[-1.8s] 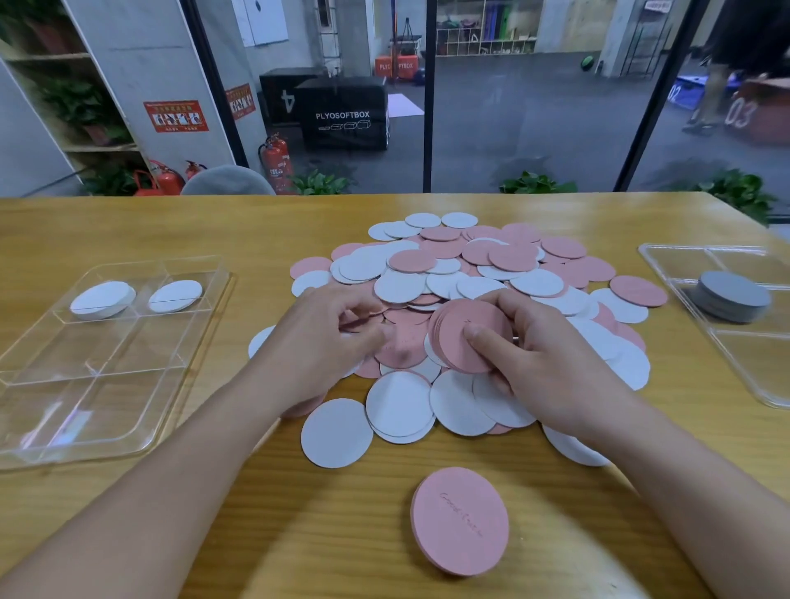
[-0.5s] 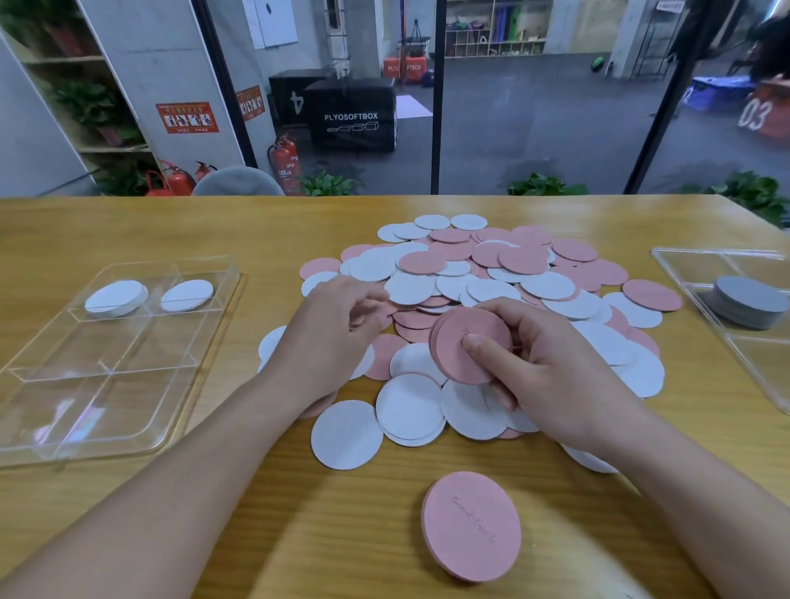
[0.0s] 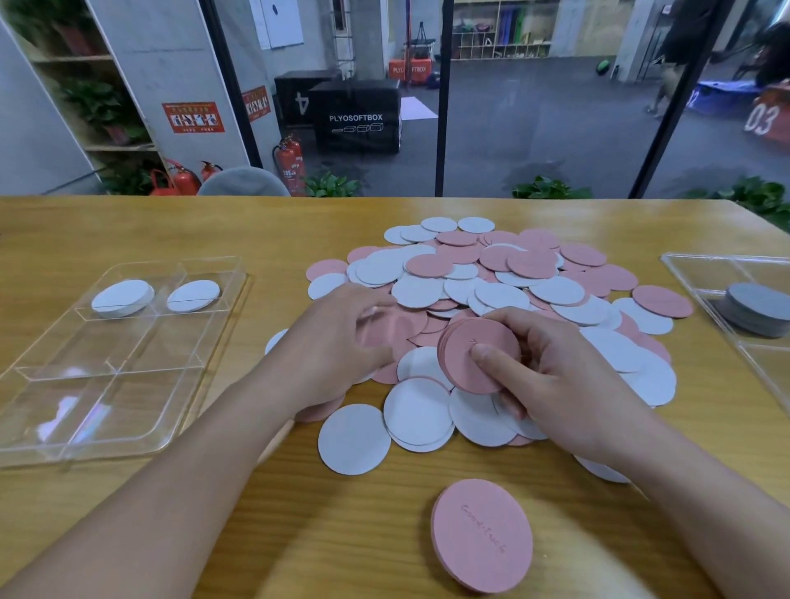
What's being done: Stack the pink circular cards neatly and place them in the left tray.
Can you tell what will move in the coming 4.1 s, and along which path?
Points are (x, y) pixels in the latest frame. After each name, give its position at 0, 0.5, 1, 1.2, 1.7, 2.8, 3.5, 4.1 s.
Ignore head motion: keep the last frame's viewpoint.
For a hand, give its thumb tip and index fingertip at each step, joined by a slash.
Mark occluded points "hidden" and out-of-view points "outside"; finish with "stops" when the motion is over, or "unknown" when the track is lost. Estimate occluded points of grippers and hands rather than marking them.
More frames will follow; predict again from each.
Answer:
pink circular card: (385, 331) (391, 343) (420, 342) (439, 358) hidden hidden hidden hidden
pink circular card: hidden hidden hidden hidden (403, 321) (431, 351) hidden hidden
pink circular card: (391, 368) (391, 368) (391, 368) (391, 368) (391, 368) (391, 368) (398, 362) (396, 336)
left hand: (391, 349)/(398, 304) (383, 316)/(390, 311) (404, 342)/(402, 311) (419, 345)/(424, 324) (392, 312)/(391, 305) (414, 343)/(416, 312) (392, 364)/(379, 350) (377, 318)/(391, 313)
right hand: (484, 346)/(478, 351) (488, 344)/(480, 349) (491, 340)/(483, 348) (492, 337)/(489, 347) (484, 349)/(483, 359) (492, 335)/(498, 353) (483, 349)/(480, 356) (483, 348)/(479, 357)

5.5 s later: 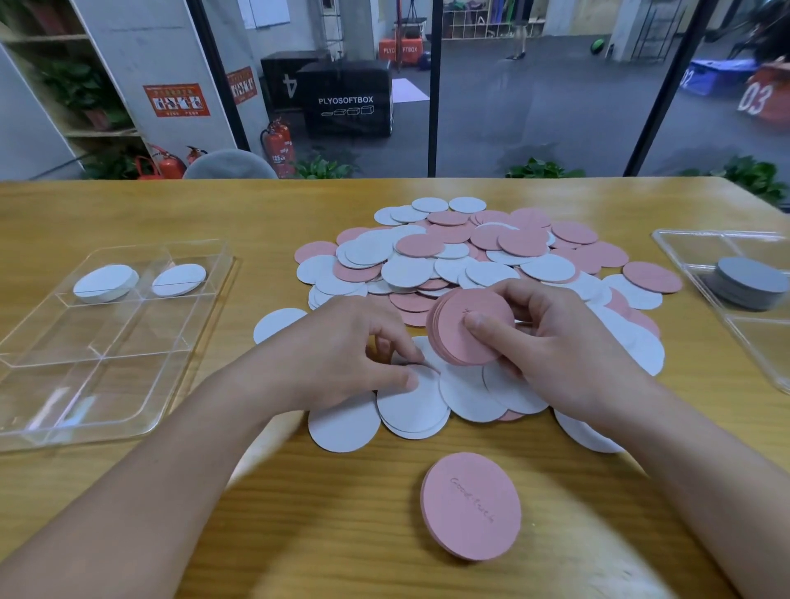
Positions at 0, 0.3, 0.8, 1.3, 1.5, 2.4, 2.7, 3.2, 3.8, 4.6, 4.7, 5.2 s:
bunch of pink circular cards: (470, 326) (471, 327) (471, 325) (473, 323) (474, 321) (447, 340) (445, 342) (486, 448) (474, 496) (469, 501) stops
white circular card: (411, 398) (409, 398) (393, 374) (398, 393) (398, 393) (398, 393) (398, 393) (398, 393) (398, 393) hidden hidden hidden
white circular card: (343, 420) (343, 420) (343, 420) (343, 420) (343, 420) (343, 420) (343, 420) (343, 420) (343, 420) (343, 420) (343, 420) (408, 407)
left hand: (415, 379)/(418, 367) (404, 382)/(403, 363) (383, 311)/(394, 300) (387, 288)/(387, 315) (391, 307)/(388, 308) (421, 364)/(425, 350) (436, 369)/(418, 365) (441, 439)/(431, 438) (428, 482)/(440, 488) (525, 310)/(537, 302) (517, 319)/(525, 308) (460, 306)/(484, 302)
right hand: (479, 316)/(479, 324) (477, 316)/(477, 324) (480, 315)/(479, 325) (482, 312)/(484, 326) (483, 310)/(486, 326) (451, 359)/(458, 339) (446, 368)/(457, 345) (509, 419)/(492, 418) (490, 468)/(480, 479) (551, 309)/(546, 315) (547, 322)/(537, 319) (530, 331)/(545, 326)

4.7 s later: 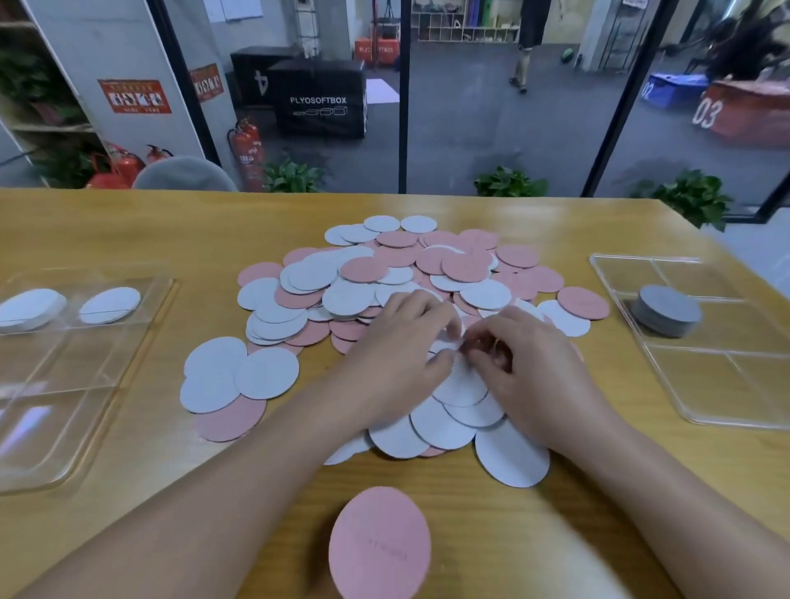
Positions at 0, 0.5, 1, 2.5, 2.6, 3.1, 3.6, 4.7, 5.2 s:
bunch of pink circular cards: hidden (469, 337) (468, 335) (445, 361) (449, 365) (480, 352) (477, 349) (448, 375) (447, 377)
pink circular card: hidden hidden (408, 327) (412, 370) hidden hidden hidden hidden hidden
pink circular card: hidden hidden (422, 376) hidden hidden (412, 392) (398, 349) hidden hidden
white circular card: (346, 446) (333, 443) (265, 485) (239, 514) stops
white circular card: (475, 400) (470, 409) (464, 427) stops
left hand: (449, 349)/(457, 338) (393, 337)/(416, 333) (391, 350)/(383, 366) (406, 337)/(415, 341) (401, 341)/(423, 342) (405, 384)/(402, 375) (385, 334)/(378, 349) (351, 411)/(386, 389) (371, 391)/(369, 372)
right hand: (478, 352)/(468, 349) (460, 361)/(476, 354) (469, 346)/(482, 341) (457, 349)/(463, 347) (459, 355)/(454, 361) (487, 342)/(487, 353) (489, 341)/(493, 362) (455, 365)/(461, 378) (454, 369)/(463, 381)

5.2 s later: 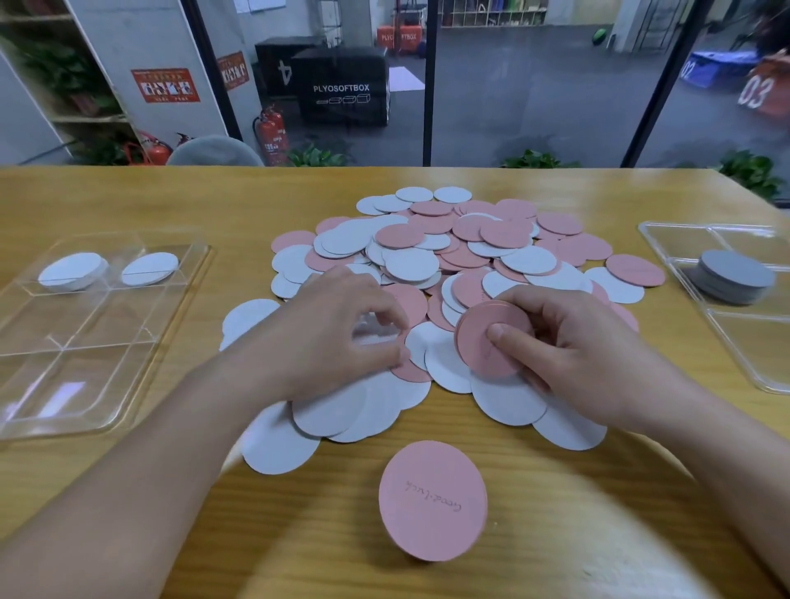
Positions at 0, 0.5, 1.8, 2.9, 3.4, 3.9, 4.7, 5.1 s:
bunch of pink circular cards: (492, 338) (493, 338) (488, 334) (498, 322) (488, 334) (489, 337) (490, 336) (494, 329)
pink circular card: (411, 363) (411, 363) (401, 360) (414, 330) (448, 348) hidden hidden hidden
pink circular card: hidden hidden hidden hidden hidden hidden (440, 309) (417, 311)
left hand: (412, 350)/(409, 332) (404, 309)/(391, 286) (436, 393)/(403, 344) (408, 290)/(401, 320) (429, 332)/(441, 299) (410, 317)/(423, 318) (440, 290)/(433, 298) (386, 296)/(392, 293)
right hand: (501, 329)/(510, 343) (499, 325)/(504, 339) (496, 322)/(508, 342) (510, 308)/(521, 329) (499, 320)/(492, 332) (500, 324)/(501, 341) (500, 322)/(498, 334) (506, 315)/(512, 333)

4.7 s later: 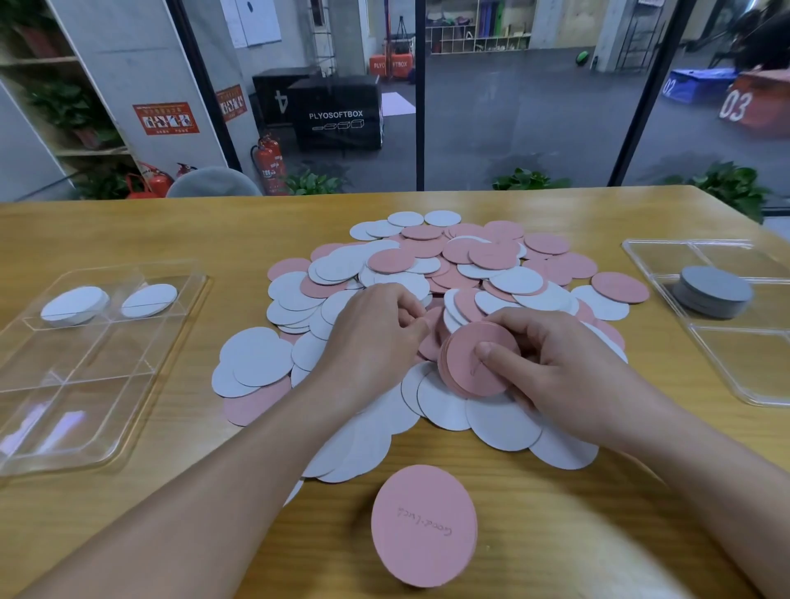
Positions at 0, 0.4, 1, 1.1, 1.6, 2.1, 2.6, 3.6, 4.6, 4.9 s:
bunch of pink circular cards: (479, 359) (483, 352) (488, 345) (482, 353) (486, 358) (484, 358) (487, 349) (481, 354) (487, 344) (486, 345)
pink circular card: (431, 333) (408, 336) (432, 346) (437, 361) hidden hidden hidden hidden hidden hidden
pink circular card: hidden hidden hidden hidden (426, 346) (413, 331) (425, 342) hidden hidden hidden
left hand: (430, 315)/(424, 323) (378, 323)/(384, 320) (413, 342)/(411, 309) (418, 350)/(424, 317) (436, 345)/(437, 342) (394, 308)/(401, 317) (404, 336)/(406, 316) (409, 364)/(395, 374) (386, 291)/(383, 318) (392, 330)/(398, 303)
right hand: (488, 346)/(486, 357) (493, 339)/(500, 356) (500, 332)/(503, 349) (493, 339)/(491, 350) (491, 343)/(498, 360) (492, 342)/(496, 360) (501, 334)/(504, 355) (495, 341)/(490, 356) (502, 331)/(500, 353) (501, 331)/(501, 354)

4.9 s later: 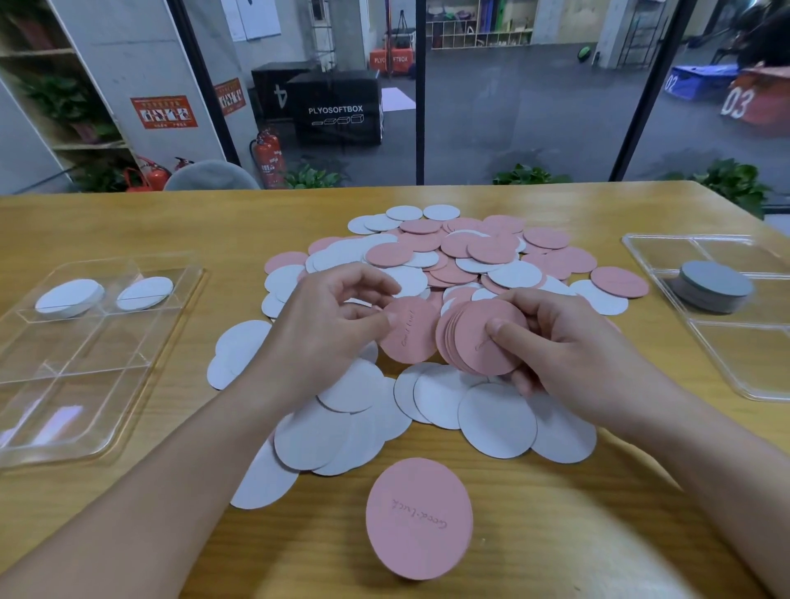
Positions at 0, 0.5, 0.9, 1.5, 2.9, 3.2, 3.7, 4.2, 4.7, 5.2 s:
bunch of pink circular cards: (484, 337) (479, 344) (481, 347) (481, 347) (478, 344) (477, 343) (481, 338) (487, 324) (466, 339) (445, 350)
pink circular card: hidden hidden (402, 326) (411, 344) hidden hidden hidden hidden hidden hidden
pink circular card: hidden hidden hidden hidden (408, 330) (405, 342) (410, 328) (431, 336) hidden hidden
left hand: (389, 322)/(395, 295) (385, 319)/(417, 309) (396, 336)/(400, 352) (411, 348)/(404, 326) (401, 336)/(402, 353) (424, 343)/(401, 312) (393, 315)/(397, 306) (409, 328)/(414, 305) (448, 350)/(439, 334) (442, 378)/(403, 381)
right hand: (499, 323)/(499, 346) (495, 330)/(493, 348) (494, 333)/(495, 350) (495, 332)/(496, 349) (493, 328)/(486, 344) (495, 328)/(488, 343) (497, 324)/(491, 342) (507, 312)/(496, 323) (482, 336)/(466, 314) (454, 362)/(440, 330)

